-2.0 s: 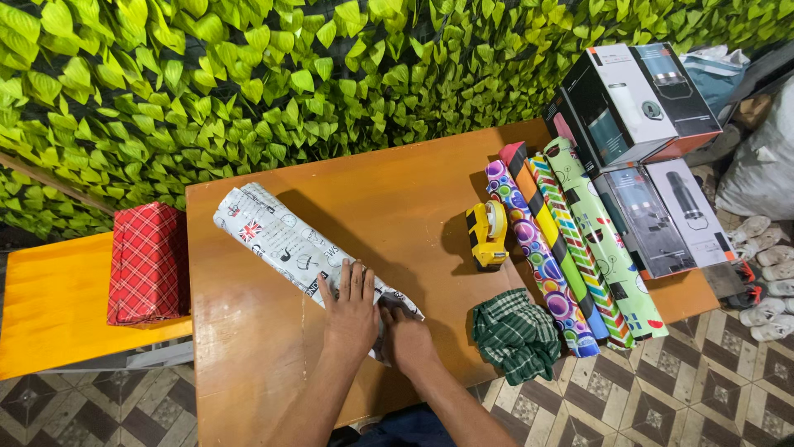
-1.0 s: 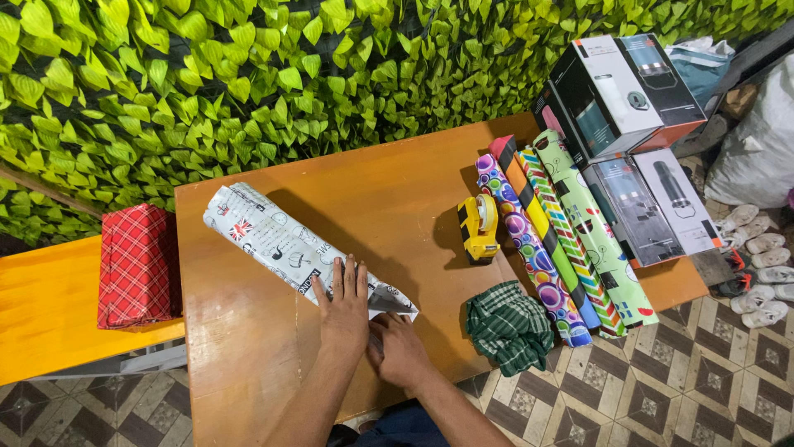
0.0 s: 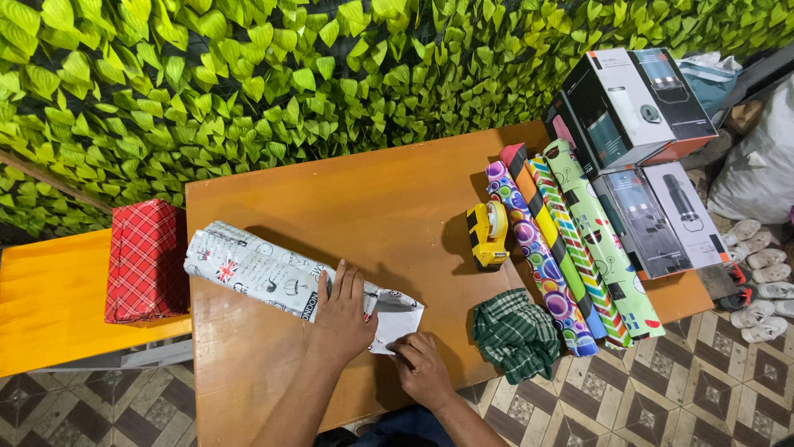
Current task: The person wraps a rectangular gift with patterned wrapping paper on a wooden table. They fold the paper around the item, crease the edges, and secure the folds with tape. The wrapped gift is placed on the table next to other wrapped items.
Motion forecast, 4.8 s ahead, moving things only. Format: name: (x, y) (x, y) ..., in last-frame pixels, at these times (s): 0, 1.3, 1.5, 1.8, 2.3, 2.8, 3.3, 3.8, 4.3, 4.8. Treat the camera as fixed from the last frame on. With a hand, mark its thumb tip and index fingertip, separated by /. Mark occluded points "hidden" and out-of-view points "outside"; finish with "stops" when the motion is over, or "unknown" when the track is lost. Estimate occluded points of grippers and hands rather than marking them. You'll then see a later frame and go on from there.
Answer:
long gift in white London-print wrapping paper: (298, 286) (300, 287) (297, 284) (297, 285) (298, 282) (314, 283) (370, 297) (375, 310) (359, 306) (356, 290)
left hand: (374, 310)/(356, 271) (351, 366)/(360, 348) (357, 354)/(355, 350) (357, 353)/(356, 344) (358, 352)/(358, 344) (352, 326)/(349, 326) (336, 341)/(335, 347) (387, 387)/(382, 367) (317, 297)/(281, 246) (306, 316)/(303, 271)
right hand: (394, 357)/(391, 351) (403, 356)/(399, 345) (410, 355)/(408, 346) (404, 368)/(408, 338) (405, 346)/(405, 333) (413, 335)/(410, 314) (405, 337)/(424, 293) (435, 311)/(443, 282) (401, 298)/(396, 262) (386, 313)/(386, 276)

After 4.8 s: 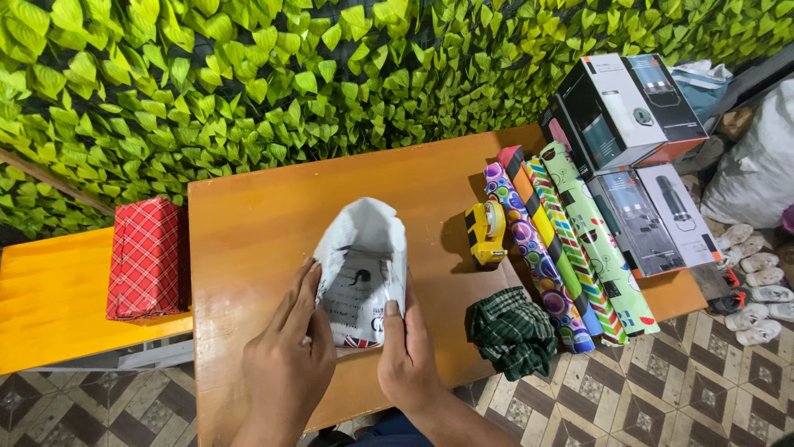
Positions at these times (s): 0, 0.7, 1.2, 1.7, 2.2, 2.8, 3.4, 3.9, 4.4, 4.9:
long gift in white London-print wrapping paper: (360, 283) (359, 280) (351, 289) (346, 290) (355, 292) (360, 295) (349, 310) (354, 299) (370, 269) (371, 265)
left hand: (312, 307)/(311, 263) (337, 305)/(326, 275) (335, 300)/(335, 253) (341, 304)/(332, 248) (343, 306)/(320, 259) (384, 344)/(303, 304) (333, 333)/(276, 335) (302, 402)/(273, 374) (354, 370)/(352, 357) (375, 381)/(380, 352)
right hand: (389, 306)/(388, 271) (393, 258)/(380, 287) (374, 273)/(371, 246) (367, 275)/(367, 242) (356, 322)/(388, 289) (380, 310)/(385, 293) (379, 345)/(375, 309) (399, 314)/(369, 297) (388, 351)/(393, 338) (396, 347)/(396, 333)

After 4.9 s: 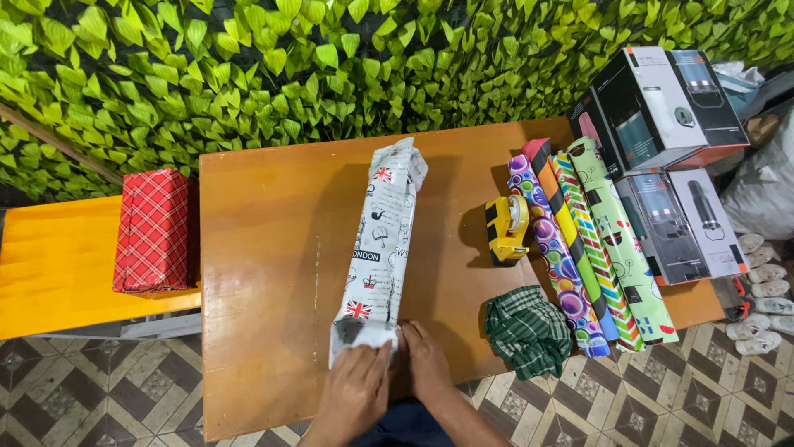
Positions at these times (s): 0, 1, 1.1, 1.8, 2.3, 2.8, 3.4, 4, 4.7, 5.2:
long gift in white London-print wrapping paper: (382, 252) (307, 279) (301, 284) (296, 286) (289, 281) (293, 286) (292, 284) (293, 283) (293, 284) (288, 290)
left hand: (382, 370)/(388, 341) (388, 302)/(377, 274) (384, 302)/(375, 276) (377, 301)/(381, 298) (372, 304)/(381, 283) (373, 305)/(380, 284) (377, 307)/(379, 282) (374, 306)/(381, 282) stops
right hand: (403, 336)/(403, 322) (417, 311)/(420, 297) (407, 315)/(410, 297) (405, 327)/(399, 306) (382, 337)/(376, 325) (401, 301)/(405, 299) (393, 316)/(408, 304) (399, 333)/(409, 318) (421, 336)/(428, 328) (420, 326)/(427, 320)

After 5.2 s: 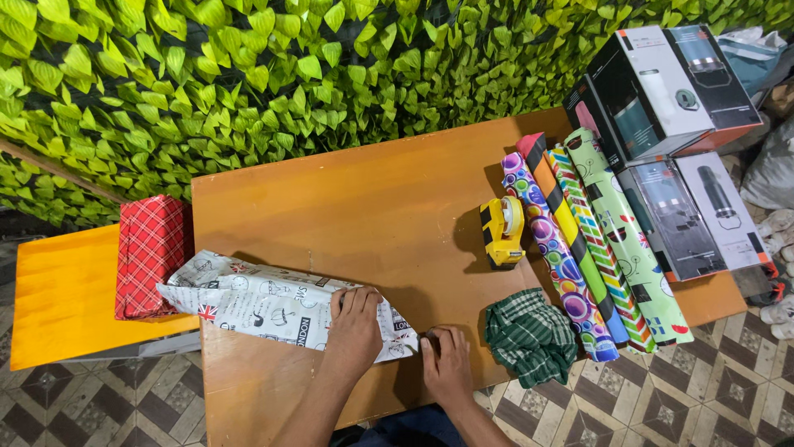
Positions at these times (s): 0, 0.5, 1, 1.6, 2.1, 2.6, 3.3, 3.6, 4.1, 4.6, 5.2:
long gift in white London-print wrapping paper: (285, 310) (283, 325) (282, 358) (283, 355) (278, 356) (280, 356) (284, 350) (284, 351) (290, 353) (318, 348) (388, 346)
left hand: (369, 319)/(376, 298) (367, 341)/(371, 323) (366, 394)/(366, 375) (369, 390)/(369, 372) (366, 383)/(354, 342) (367, 384)/(352, 340) (365, 383)/(355, 341) (364, 384)/(353, 339) (373, 365)/(365, 321) (384, 359)/(370, 316) (350, 351)/(337, 310)
right hand: (422, 339)/(430, 332) (410, 359)/(421, 339) (399, 398)/(399, 373) (414, 382)/(415, 355) (382, 344)/(386, 320) (395, 339)/(396, 331) (416, 339)/(411, 331) (415, 342)/(412, 324) (421, 382)/(416, 382) (422, 345)/(417, 336) (422, 321)/(416, 302)

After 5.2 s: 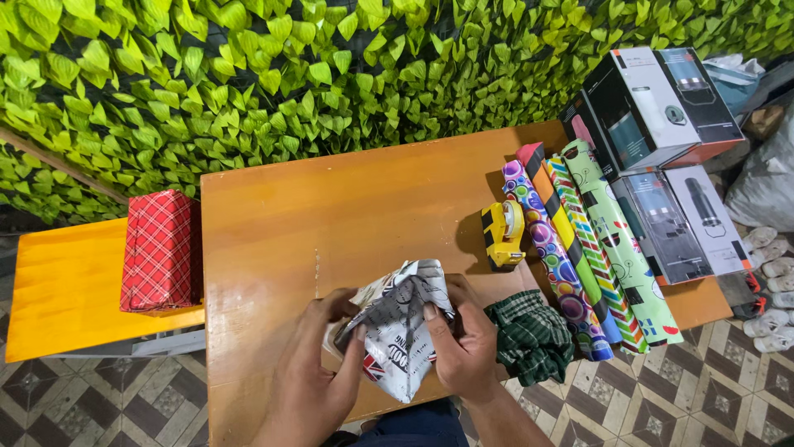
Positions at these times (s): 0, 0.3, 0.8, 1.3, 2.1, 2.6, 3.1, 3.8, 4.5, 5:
long gift in white London-print wrapping paper: (395, 330) (391, 332) (392, 338) (391, 339) (387, 341) stops
left hand: (359, 335)/(347, 295) (356, 334)/(370, 291) (361, 330)/(373, 284) (362, 325)/(372, 285) (360, 333)/(376, 282) (371, 333)/(367, 283) (346, 341)/(371, 294) (355, 327)/(381, 296) (359, 323)/(373, 296) (354, 341)/(376, 324)
right hand: (427, 308)/(421, 290) (416, 305)/(410, 281) (406, 303)/(396, 287) (405, 310)/(397, 287) (408, 312)/(397, 284) (402, 311)/(394, 287) (407, 316)/(396, 297) (397, 316)/(393, 297) (384, 325)/(387, 305) (392, 331)/(386, 325)

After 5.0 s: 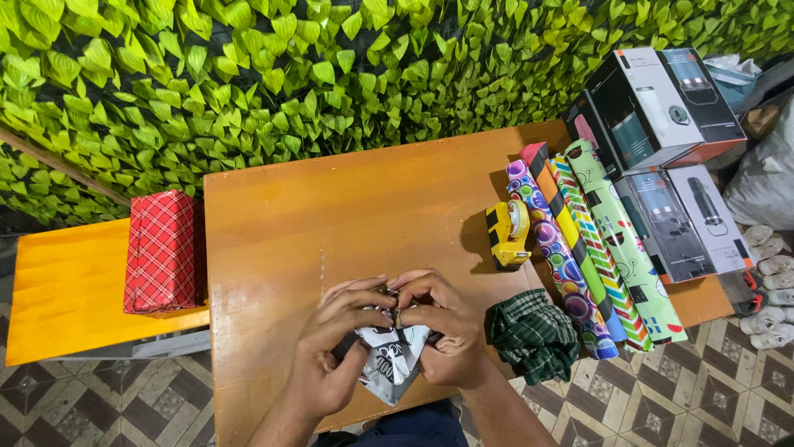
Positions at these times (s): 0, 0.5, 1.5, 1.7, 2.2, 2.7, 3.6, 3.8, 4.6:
long gift in white London-print wrapping paper: (391, 345) (390, 345) (384, 340) (385, 337) (381, 339) (382, 336) (379, 334) (378, 335) (368, 331)
left hand: (363, 343)/(385, 326) (363, 327)/(373, 313) (334, 345)/(369, 296) (339, 343)/(365, 296) (333, 342)/(359, 338) (373, 335)/(360, 326) (334, 328)/(357, 314) (330, 330)/(358, 312) (351, 329)/(346, 319)
right hand: (400, 332)/(395, 327) (430, 337)/(409, 335) (432, 328)/(416, 308) (433, 322)/(416, 310) (432, 319)/(407, 312) (436, 309)/(411, 304) (419, 308)/(407, 280) (415, 308)/(405, 278) (399, 327)/(389, 315)

